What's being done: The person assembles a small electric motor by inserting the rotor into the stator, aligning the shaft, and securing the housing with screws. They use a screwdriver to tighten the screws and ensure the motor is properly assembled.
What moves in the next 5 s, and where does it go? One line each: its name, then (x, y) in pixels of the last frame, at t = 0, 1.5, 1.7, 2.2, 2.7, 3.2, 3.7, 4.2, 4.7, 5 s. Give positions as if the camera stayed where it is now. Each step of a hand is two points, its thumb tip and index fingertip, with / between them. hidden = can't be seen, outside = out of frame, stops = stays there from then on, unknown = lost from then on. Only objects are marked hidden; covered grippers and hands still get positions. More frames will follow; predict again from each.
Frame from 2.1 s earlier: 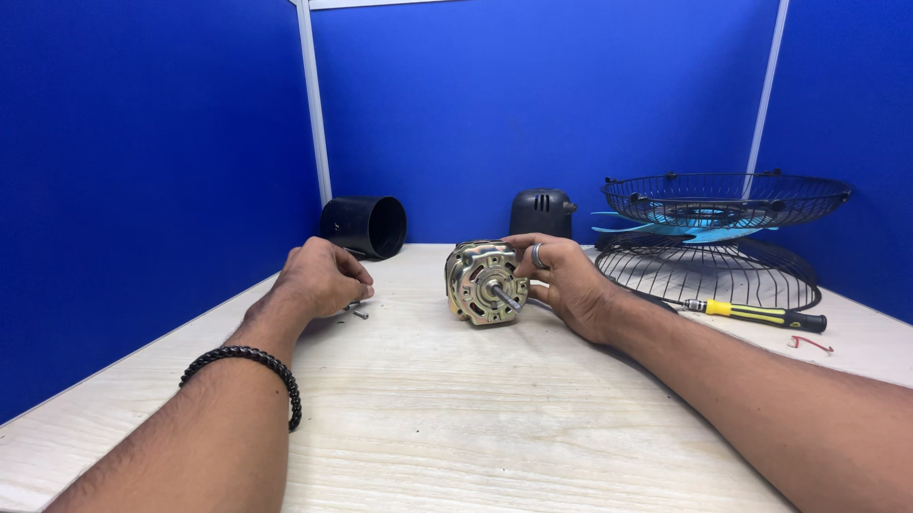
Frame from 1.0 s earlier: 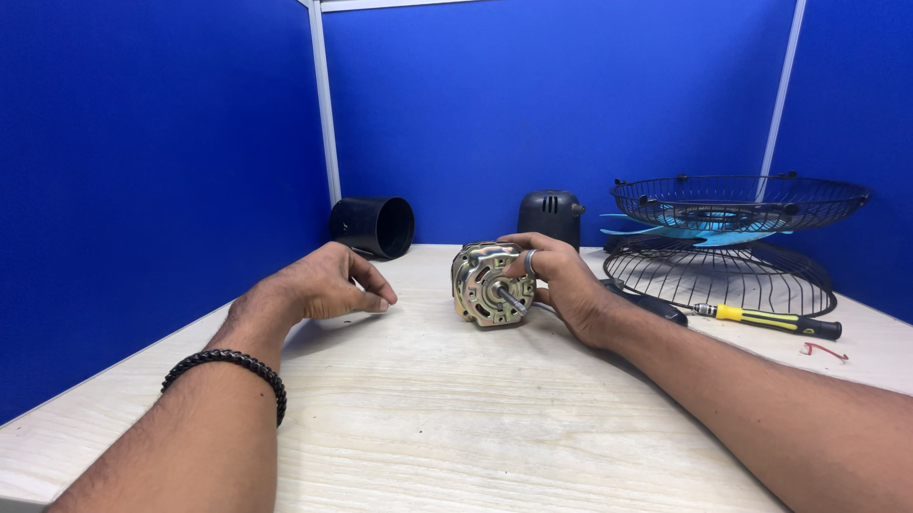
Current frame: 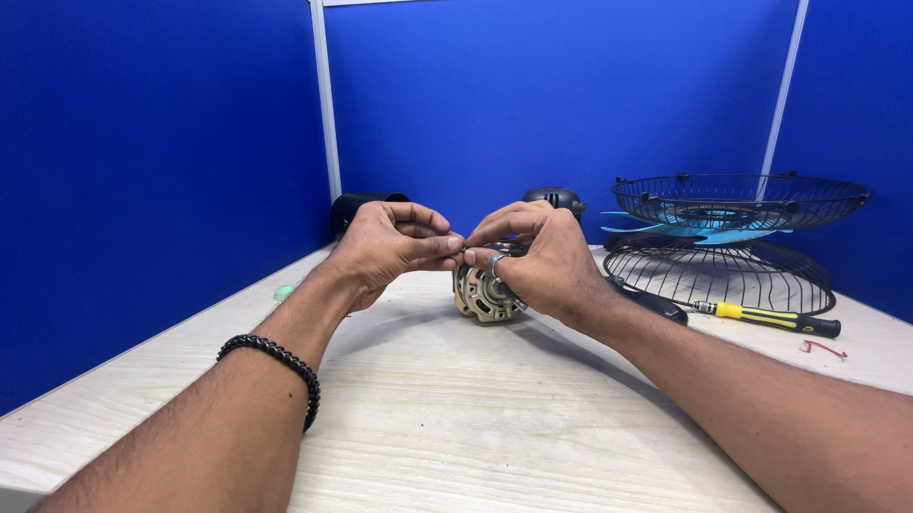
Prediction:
left hand: (455, 244)/(448, 232) (457, 258)/(459, 255) (454, 260)/(457, 255) (455, 256)/(457, 254) (447, 261)/(456, 255) (448, 260)/(455, 253) (334, 277)/(327, 265) (350, 292)/(326, 283) (349, 286)/(318, 279) (401, 243)/(398, 243)
right hand: (469, 259)/(469, 257) (478, 259)/(485, 265) (478, 260)/(483, 264) (470, 263)/(470, 238) (483, 257)/(471, 252) (483, 258)/(468, 239) (487, 259)/(468, 239) (492, 247)/(466, 238) (492, 250)/(466, 237) (485, 262)/(470, 249)

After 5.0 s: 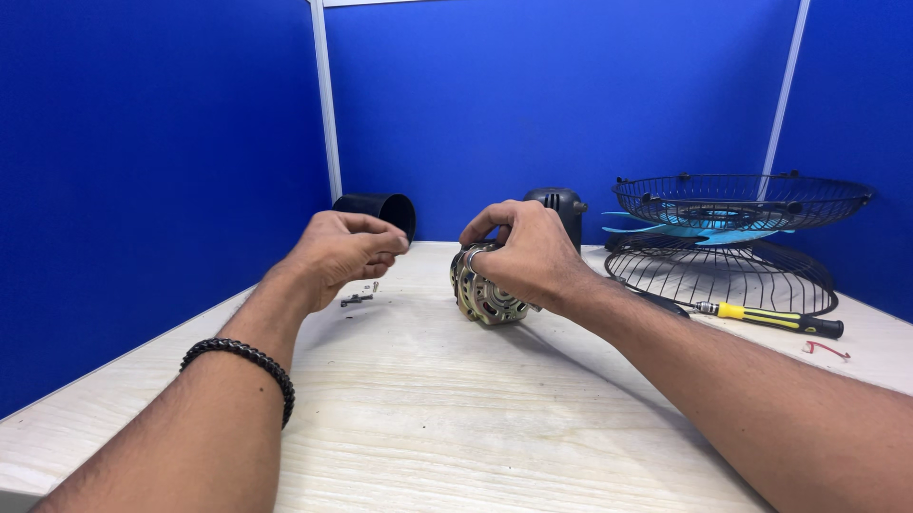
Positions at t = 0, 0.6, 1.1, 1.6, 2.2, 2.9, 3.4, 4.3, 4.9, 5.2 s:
small metal nut: (407, 245) (460, 247) (462, 249) hidden hidden hidden hidden hidden hidden hidden
left hand: (403, 245)/(399, 245) (458, 250)/(457, 258) (460, 249)/(460, 261) (459, 251)/(464, 256) (462, 254)/(462, 258) (461, 245)/(462, 261) (464, 251)/(469, 260) (460, 263)/(462, 253) (469, 247)/(466, 262) (466, 247)/(461, 263)

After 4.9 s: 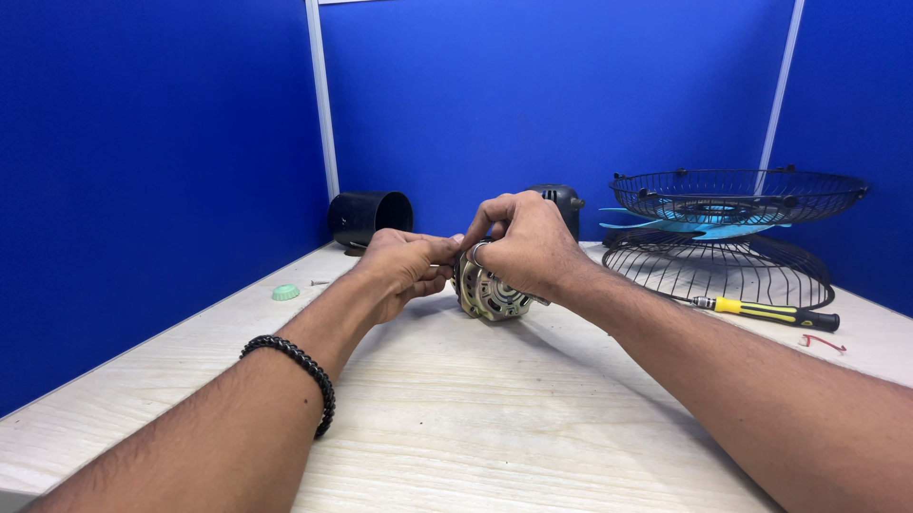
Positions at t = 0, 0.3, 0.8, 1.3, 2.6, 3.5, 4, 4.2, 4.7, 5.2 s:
left hand: (463, 243)/(460, 258) (460, 243)/(455, 259) (457, 246)/(464, 252) (460, 241)/(462, 264) (458, 239)/(466, 258) (459, 248)/(467, 259) (481, 268)/(474, 258) (483, 269)/(476, 258) (486, 260)/(480, 255) (483, 258)/(478, 257)
right hand: (488, 257)/(473, 255) (491, 258)/(473, 256) (487, 259)/(473, 257) (487, 255)/(471, 254) (486, 253)/(475, 256) (487, 258)/(474, 258) (493, 258)/(485, 250) (490, 259)/(485, 256) (500, 251)/(489, 253) (533, 238)/(499, 229)

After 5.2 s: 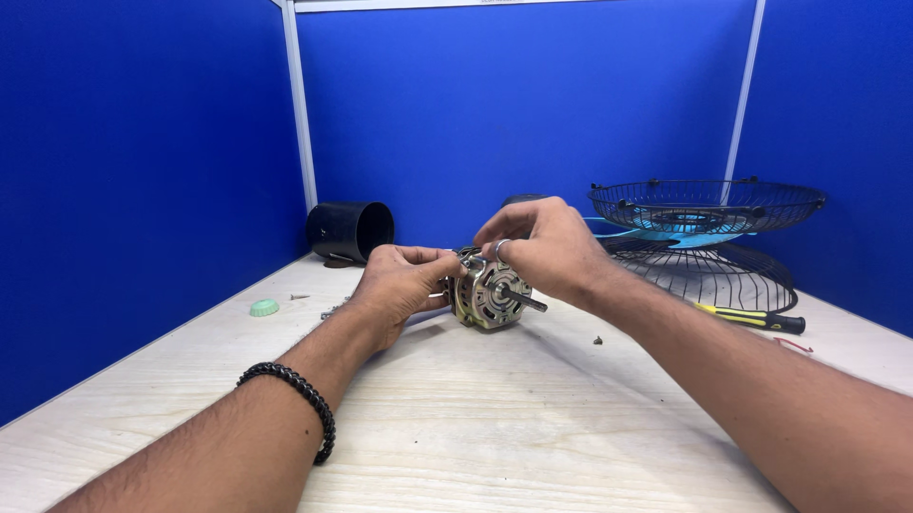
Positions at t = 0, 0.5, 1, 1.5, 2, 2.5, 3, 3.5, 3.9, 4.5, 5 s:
metal fan motor: (485, 289) (486, 287) (493, 285) (479, 279) (473, 279) stops
black-handled screwdriver: (613, 304) (613, 304) (611, 301) (578, 268) (567, 273) (561, 280) (558, 286) (550, 292) (549, 293) (546, 287) (546, 285)
right hand: (510, 251)/(477, 242) (660, 321)/(634, 306) (623, 323)/(641, 308) (604, 275)/(616, 282) (592, 286)/(602, 296) (564, 295)/(572, 272) (574, 315)/(585, 289) (566, 298)/(575, 314) (558, 319)/(582, 310) (561, 319)/(574, 291) (547, 288)/(562, 294)

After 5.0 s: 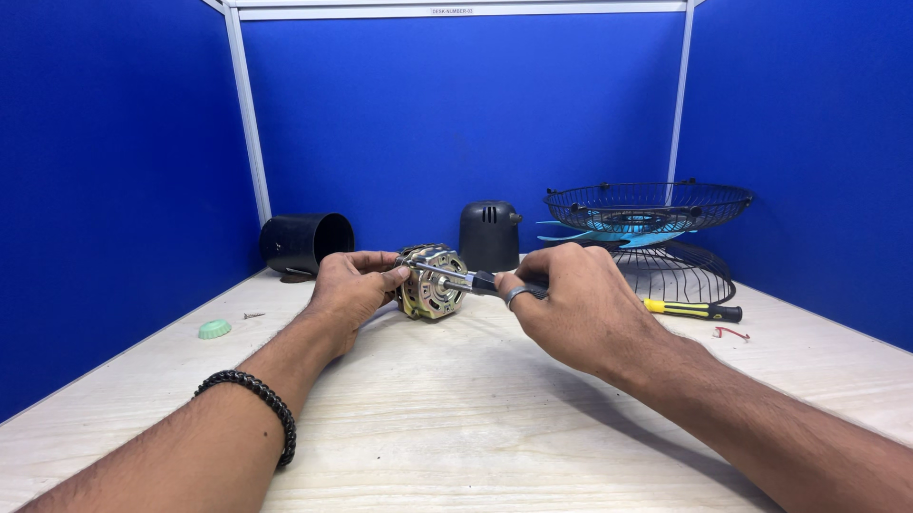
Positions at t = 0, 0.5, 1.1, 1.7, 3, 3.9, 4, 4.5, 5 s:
right hand: (501, 287)/(517, 292) (507, 299)/(525, 305) (508, 303)/(532, 300) (509, 311)/(528, 291) (507, 311)/(516, 279) (505, 289)/(525, 294) (508, 280)/(522, 301) (501, 293)/(525, 288) (505, 310)/(520, 279)

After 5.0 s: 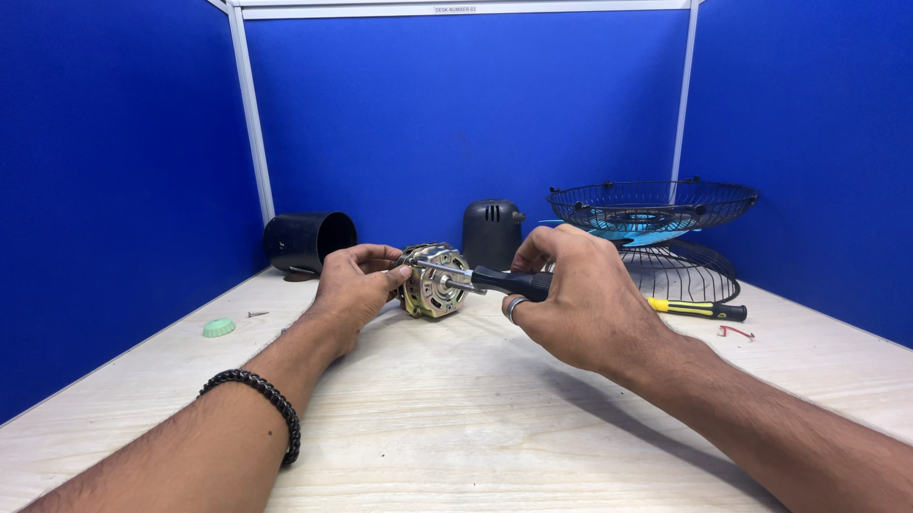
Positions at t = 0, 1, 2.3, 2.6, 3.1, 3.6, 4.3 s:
right hand: (508, 308)/(523, 277) (507, 283)/(531, 309) (509, 291)/(522, 303) (497, 328)/(515, 288) (511, 288)/(526, 310) (500, 296)/(520, 287) (497, 308)/(509, 288)

